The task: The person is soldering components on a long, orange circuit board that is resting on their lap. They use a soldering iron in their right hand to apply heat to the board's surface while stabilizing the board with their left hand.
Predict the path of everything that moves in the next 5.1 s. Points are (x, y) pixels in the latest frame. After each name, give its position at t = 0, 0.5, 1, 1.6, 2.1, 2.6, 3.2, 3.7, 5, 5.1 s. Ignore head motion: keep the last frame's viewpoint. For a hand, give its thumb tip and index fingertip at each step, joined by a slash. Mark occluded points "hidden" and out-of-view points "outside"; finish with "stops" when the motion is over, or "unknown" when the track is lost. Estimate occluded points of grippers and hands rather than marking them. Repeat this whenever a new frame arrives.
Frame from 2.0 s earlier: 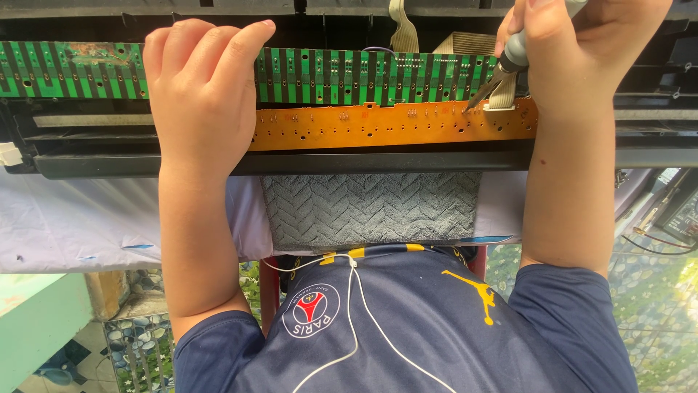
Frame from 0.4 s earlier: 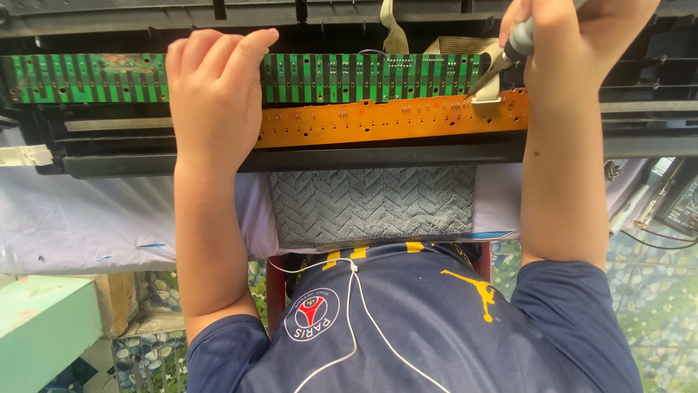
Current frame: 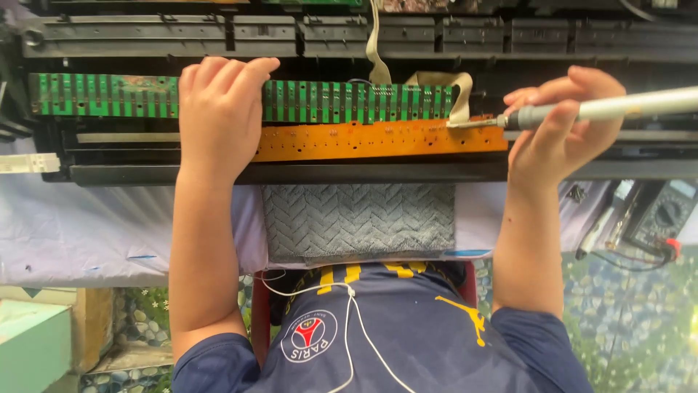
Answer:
white and grey soldering iron: (567, 111) (582, 129) (592, 120) (597, 121) (595, 117) (593, 115) (591, 116) (593, 116) (588, 120) (588, 119)
right hand: (575, 101)/(576, 74) (574, 121)/(583, 111) (591, 105)/(595, 108) (612, 103)/(607, 109) (604, 103)/(602, 104) (606, 98)/(602, 103) (605, 99)/(603, 103) (611, 94)/(606, 101) (605, 103)/(601, 109) (603, 99)/(598, 106)

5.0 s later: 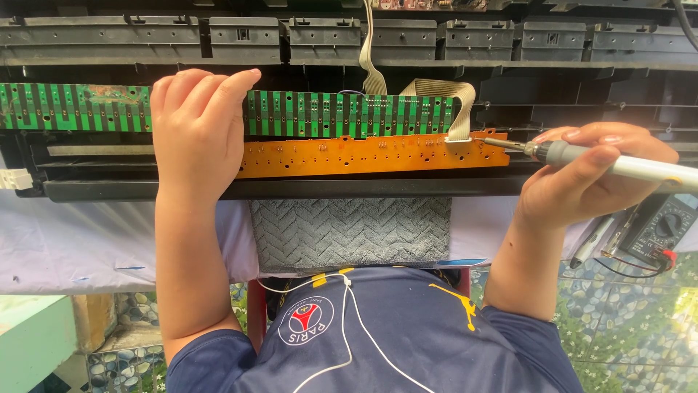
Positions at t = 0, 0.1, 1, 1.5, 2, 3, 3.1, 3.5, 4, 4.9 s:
white and grey soldering iron: (598, 160) (598, 160) (608, 130) (609, 124) (601, 144) (557, 158) (551, 159) (556, 157) (553, 155) (492, 170)
right hand: (619, 150)/(613, 146) (616, 145)/(610, 142) (627, 111)/(610, 118) (627, 103)/(609, 110) (623, 134)/(606, 123) (554, 154)/(553, 141) (546, 155)/(547, 142) (554, 154)/(551, 141) (546, 152)/(547, 139) (474, 172)/(476, 162)

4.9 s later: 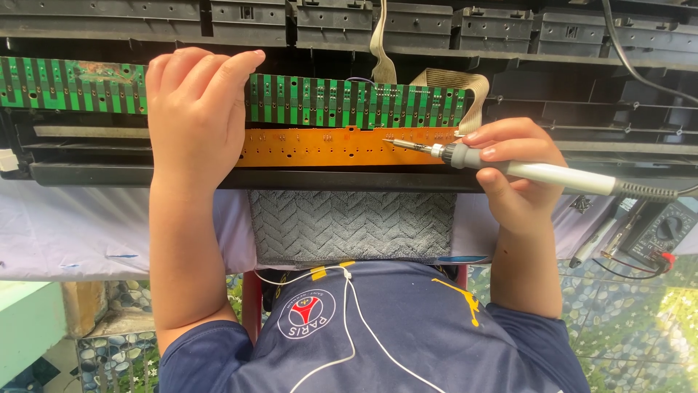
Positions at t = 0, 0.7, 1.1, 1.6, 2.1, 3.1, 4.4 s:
white and grey soldering iron: (508, 167) (518, 167) (522, 168) (527, 170) (540, 172) (579, 162) (571, 162)
right hand: (489, 168)/(491, 157) (501, 170)/(502, 161) (505, 168)/(502, 161) (517, 174)/(510, 162) (531, 175)/(527, 160) (577, 155)/(571, 149) (570, 156)/(564, 147)

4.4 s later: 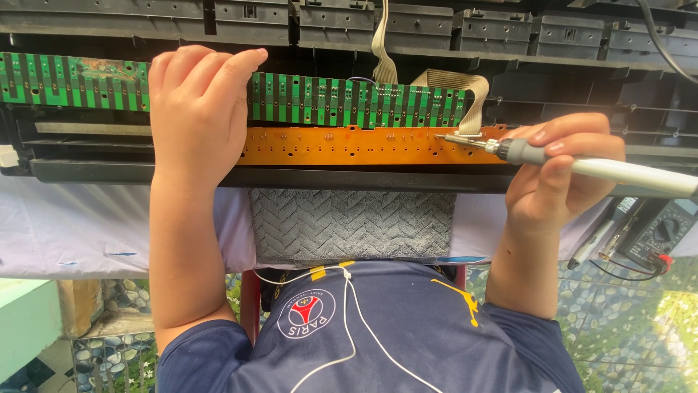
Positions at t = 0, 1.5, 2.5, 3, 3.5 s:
white and grey soldering iron: (569, 163) (570, 160) (570, 187) (545, 215) (545, 221)
right hand: (568, 157)/(562, 148) (569, 153)/(560, 147) (561, 178)/(562, 168) (532, 210)/(535, 192) (531, 214)/(533, 197)

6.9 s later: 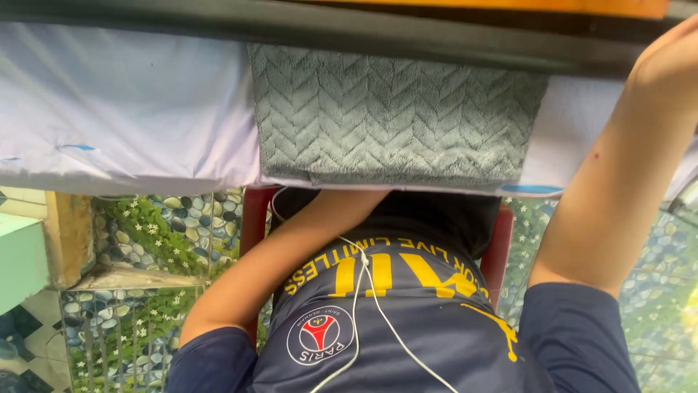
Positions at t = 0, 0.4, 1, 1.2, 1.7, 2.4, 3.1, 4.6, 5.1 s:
left hand: (394, 233)/(389, 217) (403, 222)/(389, 203) (405, 218)/(398, 200) (413, 228)/(403, 185) (458, 248)/(454, 249) (510, 74)/(543, 61) (509, 71)/(587, 67) (507, 81)/(528, 61) (515, 75)/(555, 58)

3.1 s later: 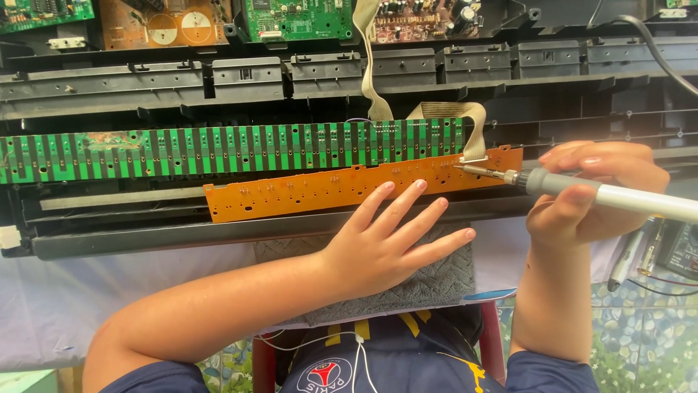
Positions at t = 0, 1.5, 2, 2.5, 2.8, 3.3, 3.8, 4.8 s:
white and grey soldering iron: (589, 191) (593, 186) (600, 195) (596, 177) (595, 177) (652, 182) (642, 176) (627, 200)
left hand: (425, 237)/(472, 235) (429, 237)/(437, 226) (432, 236)/(453, 226) stops
right hand: (587, 181)/(596, 163) (587, 177)/(596, 160) (597, 185)/(601, 164) (596, 184)/(604, 150) (588, 181)/(596, 149) (683, 170)/(655, 155) (668, 164)/(644, 148) (640, 201)/(639, 172)

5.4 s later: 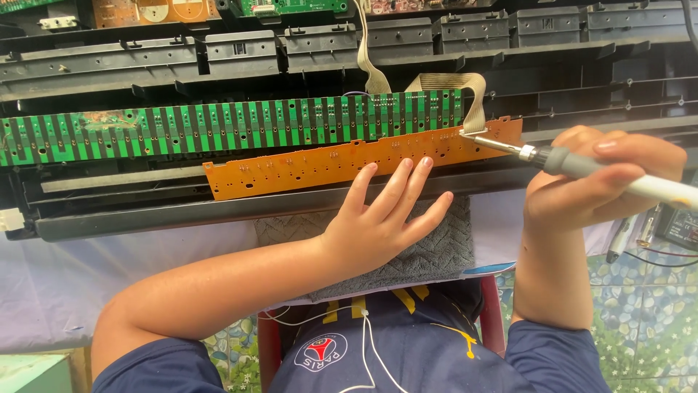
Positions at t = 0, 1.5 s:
white and grey soldering iron: (616, 177) (526, 158)
right hand: (631, 168)/(605, 148) (499, 151)/(496, 144)

